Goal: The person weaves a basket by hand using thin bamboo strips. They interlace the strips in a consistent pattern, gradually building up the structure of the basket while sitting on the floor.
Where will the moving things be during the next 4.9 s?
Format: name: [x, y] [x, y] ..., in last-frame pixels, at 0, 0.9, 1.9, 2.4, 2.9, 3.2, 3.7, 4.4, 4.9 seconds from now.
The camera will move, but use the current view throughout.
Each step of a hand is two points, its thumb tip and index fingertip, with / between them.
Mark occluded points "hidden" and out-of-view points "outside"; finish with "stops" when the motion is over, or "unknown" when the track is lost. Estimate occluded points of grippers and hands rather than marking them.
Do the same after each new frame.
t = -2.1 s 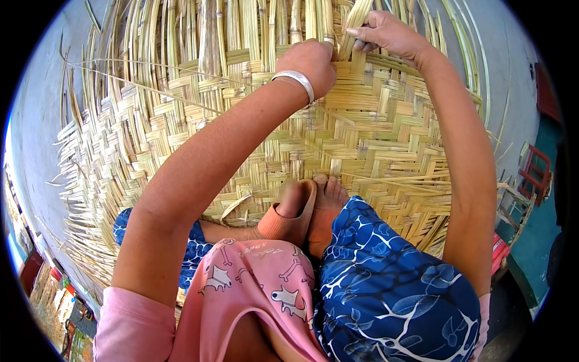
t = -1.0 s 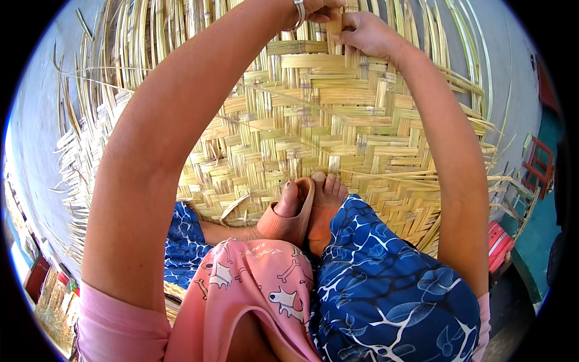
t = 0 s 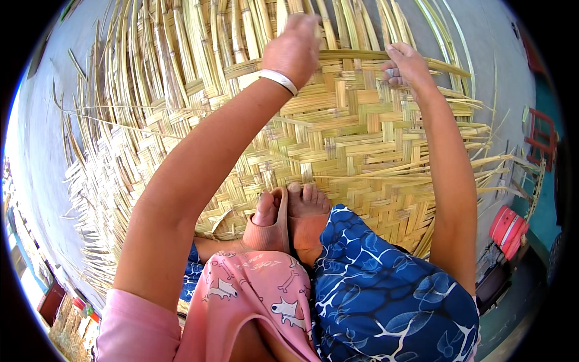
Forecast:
flat yellow-green bamboo strip: [339, 54] [324, 43] [346, 43] [356, 52] [357, 52] [372, 54] [363, 39] [358, 33] [355, 31]
left hand: [322, 41]/[310, 18] [326, 38]/[316, 42] [328, 49]/[329, 44] [325, 52]/[324, 48] [319, 31]/[319, 29] [374, 56]/[365, 48] [371, 42]/[360, 44] [365, 39]/[357, 40] [362, 36]/[356, 38]
right hand: [388, 47]/[387, 50] [333, 22]/[343, 15] [391, 22]/[386, 16] [399, 50]/[399, 45] [425, 60]/[422, 51] [438, 63]/[437, 58] [401, 34]/[397, 26] [405, 25]/[394, 23] [406, 21]/[392, 18]

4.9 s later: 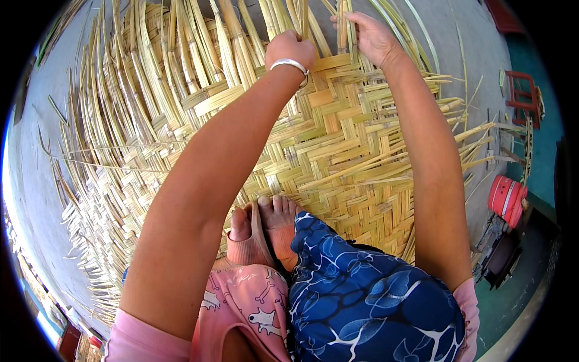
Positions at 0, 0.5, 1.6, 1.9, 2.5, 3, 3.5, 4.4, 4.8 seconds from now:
flat yellow-green bamboo strip: [305, 36] [330, 47] [330, 59] [318, 59] [276, 72] hidden hidden hidden hidden
long split bamboo strip: hidden hidden hidden hidden hidden [160, 157] [134, 165] [68, 219] [107, 235]
left hand: [305, 41]/[302, 44] [315, 53]/[310, 51] [319, 86]/[309, 61] [316, 101]/[308, 74] [157, 185]/[152, 163] [171, 176]/[172, 165] [94, 169]/[114, 158] [63, 216]/[65, 210] [95, 242]/[99, 237]
right hand: [347, 14]/[335, 15] [370, 31]/[369, 25] [362, 68]/[354, 59] [346, 77]/[343, 65] [342, 79]/[351, 61] [240, 161]/[232, 144] [267, 171]/[270, 168] [206, 228]/[195, 186] [202, 139]/[182, 133]

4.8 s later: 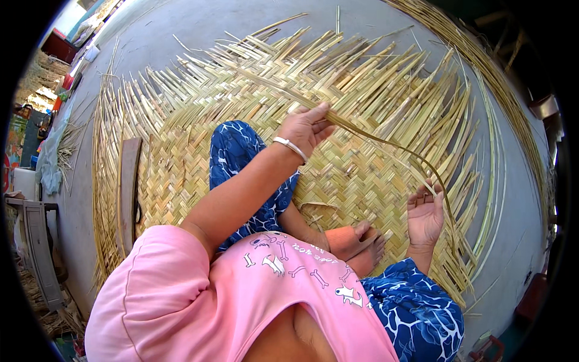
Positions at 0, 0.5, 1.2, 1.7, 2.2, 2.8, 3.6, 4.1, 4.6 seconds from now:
long split bamboo strip: [333, 118] [355, 147] [337, 138] [323, 126] [370, 123] [343, 93] [334, 78] [366, 87] [394, 131]
left hand: [325, 103]/[324, 106] [256, 80]/[263, 75] [217, 78]/[233, 71] [206, 27]/[216, 20] [249, 87]/[246, 85] [193, 185]/[180, 184] [200, 182]/[184, 181] [264, 62]/[265, 50] [395, 130]/[385, 129]
right hand: [442, 194]/[437, 181] [420, 204]/[409, 202] [449, 212]/[443, 207] [449, 232]/[444, 232] [455, 209]/[452, 208] [439, 189]/[436, 185] [445, 169]/[443, 162] [451, 155]/[450, 149] [427, 158]/[426, 153]

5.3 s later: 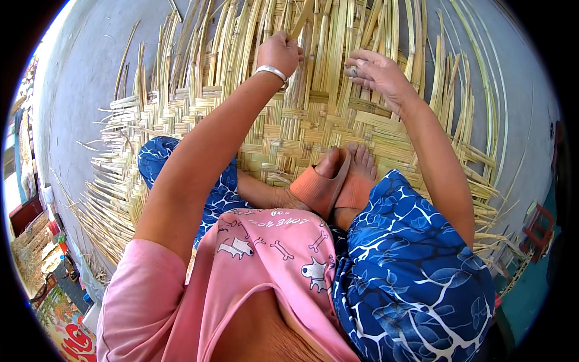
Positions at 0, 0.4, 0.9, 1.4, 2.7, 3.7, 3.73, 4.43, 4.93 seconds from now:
long split bamboo strip: [291, 38] [318, 24] [315, 20] [312, 21] [318, 16] [351, 15] [348, 19] [343, 83] [344, 83]
left hand: [294, 40]/[294, 43] [320, 33]/[315, 33] [319, 24]/[320, 27] [315, 24]/[317, 27] [317, 17]/[319, 19] [343, 27]/[345, 26] [339, 29]/[340, 28] [300, 74]/[287, 74] [299, 74]/[288, 74]
right hand: [359, 60]/[352, 55] [356, 48]/[355, 49] [345, 37]/[352, 48] [346, 31]/[359, 28] [347, 34]/[360, 28] outside [380, 2]/outside [404, 94]/[395, 92] [400, 97]/[395, 92]

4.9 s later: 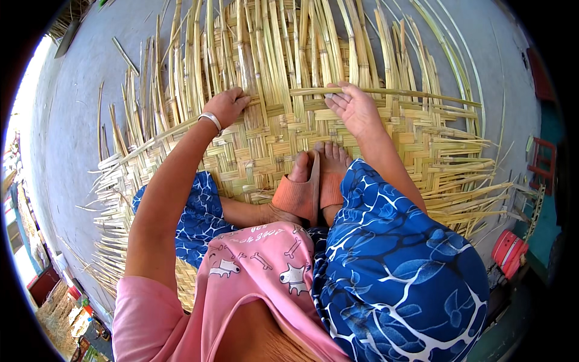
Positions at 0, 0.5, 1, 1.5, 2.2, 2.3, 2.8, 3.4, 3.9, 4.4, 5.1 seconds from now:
long split bamboo strip: [289, 92] [290, 90] [289, 90] [290, 91] [290, 92] [289, 93] [282, 99] [306, 90] [295, 87] [306, 87] [305, 83]
left hand: [248, 98]/[240, 101] [247, 98]/[238, 101] [245, 99]/[238, 102] [243, 98]/[236, 105] [248, 99]/[238, 100] [248, 98]/[238, 99] [280, 102]/[277, 92] [311, 91]/[305, 92] [301, 86]/[298, 92] [309, 90]/[304, 87] [307, 87]/[301, 88]
right hand: [346, 87]/[340, 84] [344, 85]/[337, 86] [338, 84]/[332, 86] [343, 87]/[335, 83] [347, 85]/[341, 88] [346, 88]/[342, 90] [347, 96]/[341, 94] [373, 70]/[369, 68] [326, 40]/[338, 30] [347, 35]/[337, 26] [347, 46]/[341, 44]

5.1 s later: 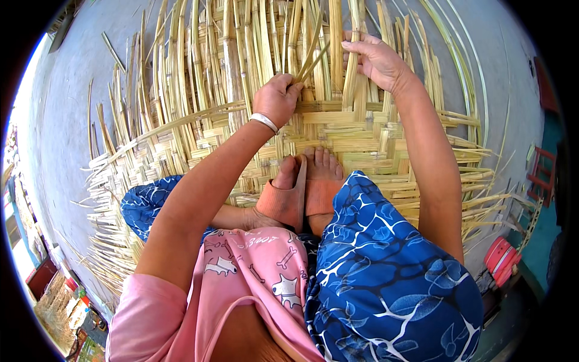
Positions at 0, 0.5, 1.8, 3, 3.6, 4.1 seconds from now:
long split bamboo strip: [297, 81] [302, 83] [324, 96] [362, 81] stops
left hand: [299, 86]/[293, 86] [304, 90]/[299, 92] [317, 100]/[317, 91] [368, 85]/[354, 84] stops
right hand: [346, 43]/[340, 40] [363, 44]/[356, 39] [397, 98]/[394, 90] [376, 70]/[380, 72] [375, 75]/[378, 73] [367, 76]/[370, 68]

